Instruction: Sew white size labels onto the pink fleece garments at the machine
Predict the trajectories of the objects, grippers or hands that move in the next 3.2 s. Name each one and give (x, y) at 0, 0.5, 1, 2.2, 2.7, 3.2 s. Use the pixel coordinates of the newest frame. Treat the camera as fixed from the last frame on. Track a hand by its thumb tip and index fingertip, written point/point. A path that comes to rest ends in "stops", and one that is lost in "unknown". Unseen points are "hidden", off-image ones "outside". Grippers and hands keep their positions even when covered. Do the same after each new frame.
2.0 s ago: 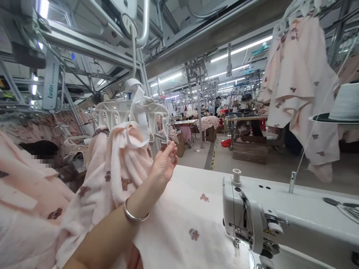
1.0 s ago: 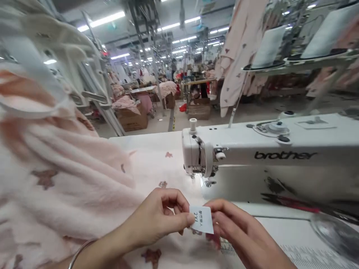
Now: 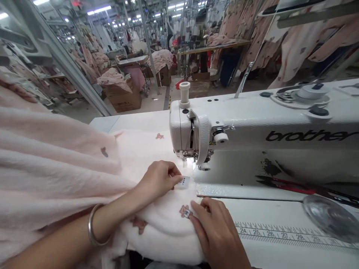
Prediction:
white size label: (182, 182) (187, 179) (188, 179) (189, 181) (183, 168) (182, 167)
pink fleece garment with bear print: (121, 183) (125, 179) (127, 178) (128, 177) (125, 173) (125, 172)
left hand: (183, 177)/(180, 181) (185, 176)/(182, 180) (186, 176)/(183, 181) (177, 202)/(188, 187) (174, 189)/(182, 175) (173, 188)/(183, 173)
right hand: (195, 214)/(191, 205) (194, 201)/(192, 183) (194, 203)/(193, 183) (201, 186)/(195, 176) (204, 181)/(189, 170) (197, 185)/(187, 172)

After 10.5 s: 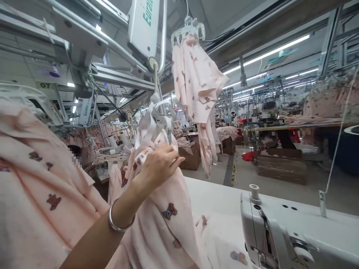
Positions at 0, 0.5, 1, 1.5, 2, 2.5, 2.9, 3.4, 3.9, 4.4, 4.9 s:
white size label: (169, 137) (170, 143) outside outside outside outside outside outside outside outside outside
pink fleece garment with bear print: (165, 220) (165, 220) (165, 220) (165, 220) (174, 251) (178, 256) (178, 258) (177, 259) (178, 256) (179, 257) (180, 244)
left hand: (182, 159)/(178, 164) (167, 154)/(165, 156) outside outside outside outside outside outside outside outside outside

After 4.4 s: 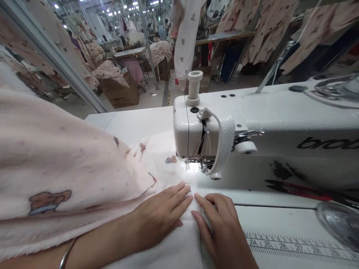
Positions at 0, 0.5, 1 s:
white size label: (193, 192) (188, 171) (186, 171)
pink fleece garment with bear print: (112, 198) (115, 182) (115, 180)
left hand: (181, 220)/(192, 198) (176, 199)/(183, 180) (176, 194)/(184, 176)

